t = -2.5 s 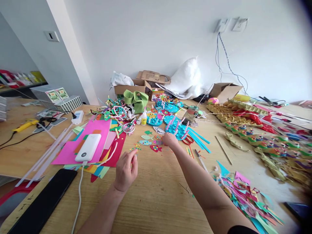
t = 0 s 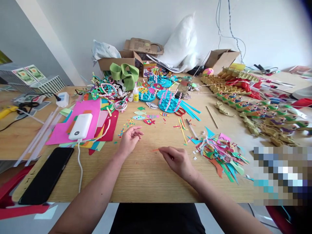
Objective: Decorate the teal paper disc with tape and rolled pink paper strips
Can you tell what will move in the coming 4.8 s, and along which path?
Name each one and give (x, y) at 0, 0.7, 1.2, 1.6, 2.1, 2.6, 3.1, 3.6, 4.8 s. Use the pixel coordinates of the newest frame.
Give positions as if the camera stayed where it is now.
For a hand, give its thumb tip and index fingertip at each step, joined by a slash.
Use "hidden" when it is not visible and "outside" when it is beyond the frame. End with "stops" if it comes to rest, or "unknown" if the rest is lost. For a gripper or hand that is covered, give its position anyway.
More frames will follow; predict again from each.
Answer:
orange paper fish: (155, 150) (160, 169) stops
light blue dotted paper fish: (139, 118) (139, 118) (139, 118) (139, 118) (139, 118) (139, 118) (139, 118) (139, 118) (143, 133)
left hand: (139, 138)/(142, 128) (140, 137)/(142, 130) (140, 137)/(143, 131) (139, 136)/(142, 130) (136, 136)/(141, 130) (132, 133)/(137, 127) (133, 133)/(137, 127) (132, 134)/(137, 127) (128, 127)/(127, 121)
right hand: (162, 151)/(158, 151) (171, 176)/(162, 168) (166, 175)/(160, 169) (170, 117)/(168, 117) (155, 116)/(153, 116) (154, 113)/(152, 114) (149, 112)/(149, 114) (144, 118)/(145, 117) (147, 138)/(152, 136)

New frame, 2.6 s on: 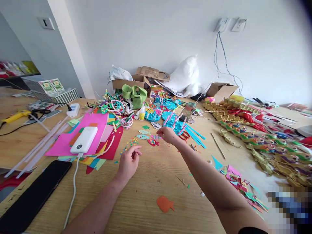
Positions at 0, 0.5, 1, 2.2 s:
light blue dotted paper fish: (143, 136) (143, 136) (143, 136) (147, 156)
left hand: (136, 154)/(141, 148) (136, 154)/(141, 148) (135, 154)/(141, 147) (132, 146)/(132, 140)
right hand: (159, 134)/(156, 134) (153, 132)/(153, 134) (148, 138)/(149, 137) (152, 162)/(156, 160)

